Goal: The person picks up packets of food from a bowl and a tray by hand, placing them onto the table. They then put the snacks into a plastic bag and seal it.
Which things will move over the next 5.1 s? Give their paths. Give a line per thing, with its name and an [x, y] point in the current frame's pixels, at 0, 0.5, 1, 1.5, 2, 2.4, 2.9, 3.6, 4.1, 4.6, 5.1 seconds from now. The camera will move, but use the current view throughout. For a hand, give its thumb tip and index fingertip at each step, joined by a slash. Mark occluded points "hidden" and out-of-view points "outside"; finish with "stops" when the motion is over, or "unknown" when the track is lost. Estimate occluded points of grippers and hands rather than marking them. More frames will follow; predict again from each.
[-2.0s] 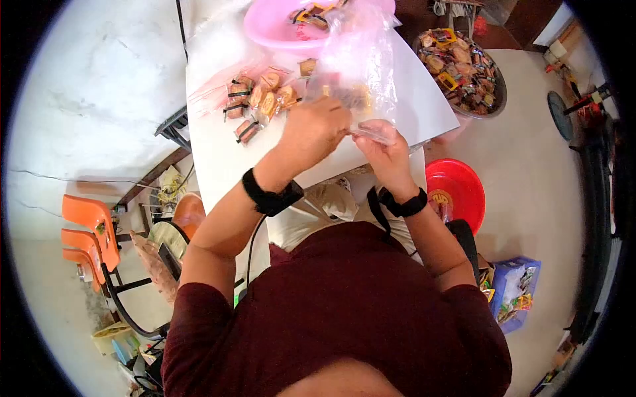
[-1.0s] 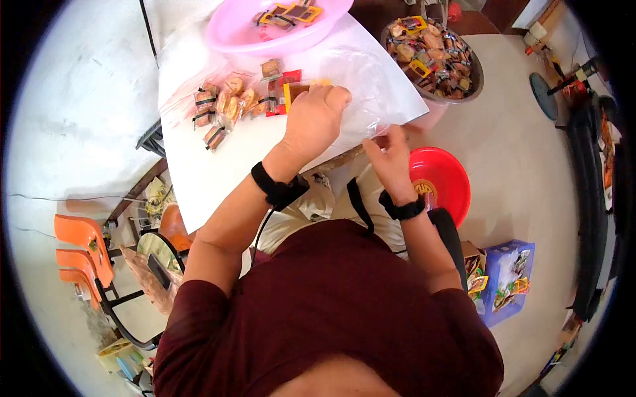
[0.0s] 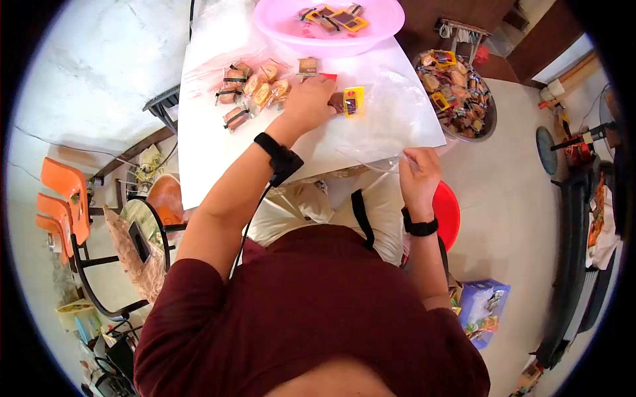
clear plastic zip bag: [388, 114] [374, 115] [368, 115] [382, 113] [388, 108] [397, 103] [400, 100] [390, 99] [385, 100] [379, 90] [389, 37]
yellow-edged snack packet: [348, 101] [326, 139] [334, 146] [353, 136] [364, 111] [379, 105] [378, 93] [371, 92] [358, 92] [375, 102] [378, 62]
left hand: [333, 109]/[333, 88] [297, 142]/[311, 127] [316, 156]/[323, 143] [343, 147]/[347, 136] [355, 133]/[355, 128] [373, 127]/[376, 122] [373, 111]/[376, 105] [360, 113]/[358, 110] [361, 116]/[365, 110] [338, 86]/[334, 85] outside
right hand: [404, 156]/[408, 152] [382, 143]/[384, 139] [369, 144]/[370, 139] [368, 159]/[367, 153] [373, 160]/[372, 153] [379, 157]/[379, 151] [385, 153]/[386, 147] [389, 153]/[386, 144] [388, 153]/[386, 145] [420, 106]/[421, 106] outside

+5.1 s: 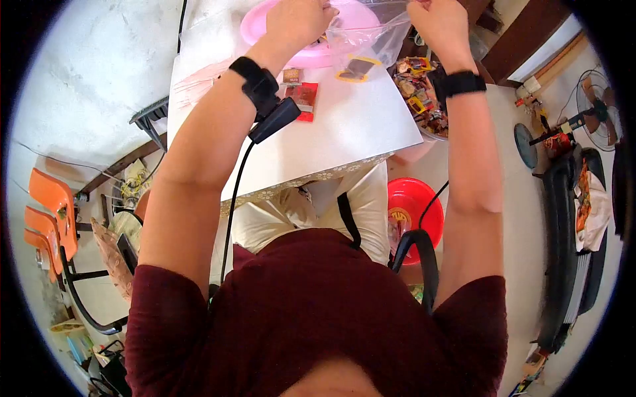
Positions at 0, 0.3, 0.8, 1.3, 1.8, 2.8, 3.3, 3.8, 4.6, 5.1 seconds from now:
clear plastic zip bag: [366, 45] [342, 118] [337, 127] [334, 130] [338, 131] [331, 133] [342, 128] [343, 126] [333, 132] [341, 127]
yellow-edged snack packet: [357, 68] [344, 107] stops
red snack packet: [302, 100] [302, 100] [309, 95] [314, 102] [322, 92] [292, 174] [347, 138] [363, 118] stops
black-striped wrapped cake: [283, 109] [283, 109] [283, 109] [283, 109] [283, 109] [283, 109] [283, 109] [283, 109] [278, 122] [319, 156]
left hand: [331, 11]/[320, 9] [316, 147]/[313, 133] [307, 107]/[292, 99] [308, 107]/[291, 96] [316, 95]/[304, 89] [266, 168]/[275, 160] [337, 139]/[347, 127] [343, 153]/[345, 151] [273, 126]/[267, 126] [305, 158]/[310, 152]
right hand: [417, 2]/[416, 1] [363, 154]/[368, 155] [351, 179]/[357, 178] [344, 178]/[349, 179] [342, 181]/[348, 181] [338, 168]/[343, 170] [341, 171]/[342, 169] [349, 180]/[350, 174] [339, 177]/[343, 174] [341, 163]/[343, 160]

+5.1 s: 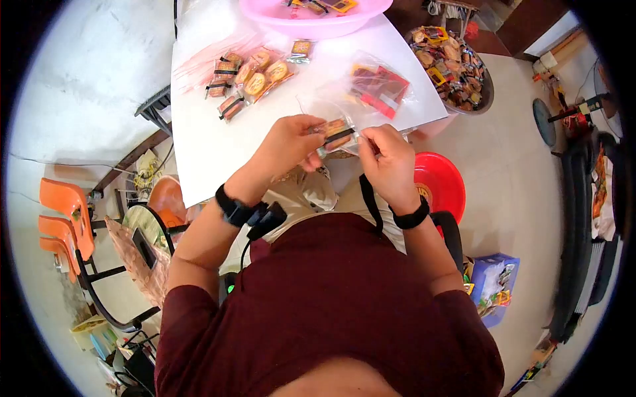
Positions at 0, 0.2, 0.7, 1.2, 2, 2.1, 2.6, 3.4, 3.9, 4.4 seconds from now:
clear plastic zip bag: [360, 101] [362, 99] [360, 101] [346, 108] [353, 102] [358, 100] [371, 98] [385, 108] [388, 107] [382, 104]
black-striped wrapped cake: [337, 134] [361, 108] [372, 76] stops
round wrapped pastry: [255, 84] [255, 84] [255, 84] [255, 83] [313, 145] [328, 141] [346, 108] [391, 113] [335, 75] [335, 75]
left hand: [321, 137]/[327, 131] [356, 117]/[363, 119] [356, 118]/[360, 106] [265, 95]/[257, 82] [299, 136]/[306, 138] [319, 131]/[324, 137] [335, 102]/[343, 105] [378, 118]/[387, 112] [386, 118]/[390, 104] [395, 110]/[410, 92]
right hand: [361, 142]/[364, 138] [360, 140]/[362, 138] [356, 151]/[358, 148] [354, 158]/[357, 155] [359, 145]/[362, 140] [360, 145]/[361, 139] [375, 146]/[374, 138] [366, 158]/[368, 156] [370, 163]/[372, 160] [368, 166]/[369, 164]

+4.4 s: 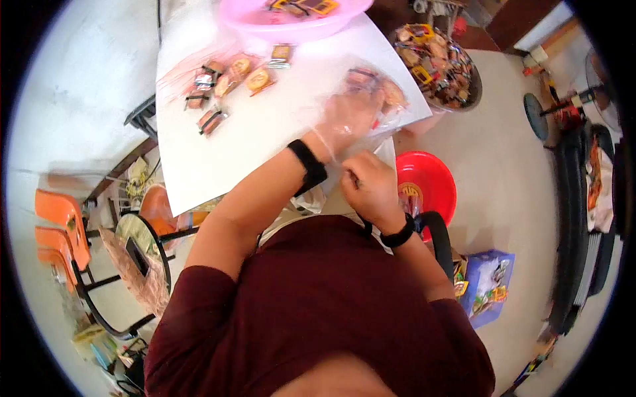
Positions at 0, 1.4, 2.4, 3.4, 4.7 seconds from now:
clear plastic zip bag: [360, 107] [288, 111] [271, 118] [279, 117] [290, 105]
round wrapped pastry: [225, 84] [205, 95] [284, 98] [293, 86] [293, 86]
round wrapped pastry: [258, 80] [258, 80] [258, 80] [262, 76] [254, 170]
left hand: [375, 113]/[390, 93] [202, 103]/[201, 101] [303, 112]/[300, 106] [261, 82]/[258, 84] [255, 181]/[252, 161]
right hand: [347, 171]/[348, 169] [313, 137]/[320, 136] [290, 157]/[294, 154] [310, 155]/[312, 152] [309, 146]/[312, 143]

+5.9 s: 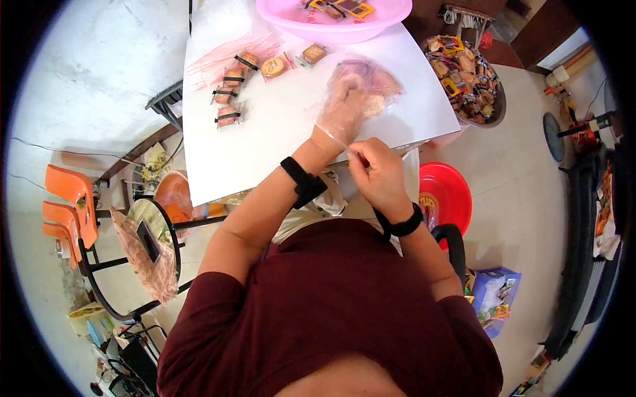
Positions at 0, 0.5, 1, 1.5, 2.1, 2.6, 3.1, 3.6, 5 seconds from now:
clear plastic zip bag: [356, 99] [356, 102] [342, 109] [346, 110] [350, 101] [361, 95] [357, 97] stops
round wrapped pastry: [274, 66] [274, 66] [271, 57] [281, 84] [336, 139] [355, 96] [351, 83] [357, 76] [360, 73]
left hand: [361, 106]/[368, 88] [363, 117]/[368, 108] [286, 63]/[284, 64] [277, 87]/[272, 86] [331, 154]/[330, 137] [360, 123]/[363, 106] [364, 109]/[365, 90] [351, 98]/[351, 88] [318, 64]/[306, 58]
right hand: [351, 156]/[354, 153] [363, 158]/[361, 149] [365, 157]/[365, 152] [356, 152]/[357, 141] [360, 135]/[360, 130] [361, 137]/[361, 130] [347, 140]/[344, 129] [341, 145]/[339, 134] [364, 147]/[362, 139]

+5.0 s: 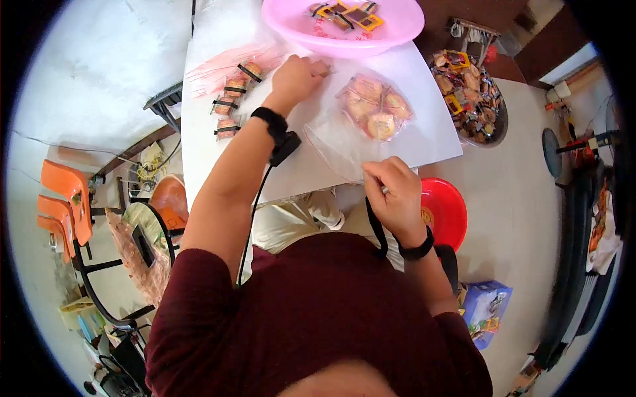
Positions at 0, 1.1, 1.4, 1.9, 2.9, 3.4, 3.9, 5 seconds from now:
clear plastic zip bag: [360, 124] [370, 123] [376, 126] [368, 121] [367, 133] [372, 121] [364, 123] [349, 113]
small square wrapped biscuit: [319, 67] [383, 120] [397, 119] [392, 117] [392, 117] [392, 117] [392, 117] [383, 108]
black-striped wrapped cake: [228, 129] [228, 129] [228, 129] [228, 129] [283, 142] [361, 126] [366, 107] [342, 110]
left hand: [323, 79]/[311, 72] [370, 127]/[372, 115] [385, 133]/[388, 124] [357, 171]/[371, 153] [270, 143]/[278, 133] [359, 112]/[371, 106] [363, 116]/[367, 112] [233, 110]/[226, 99]
right hand: [367, 176]/[366, 168] [351, 172]/[352, 164] [357, 173]/[357, 163] [372, 167]/[372, 158] [375, 166]/[377, 156] [363, 169]/[363, 159] [352, 173]/[352, 164] [392, 107]/[391, 100]

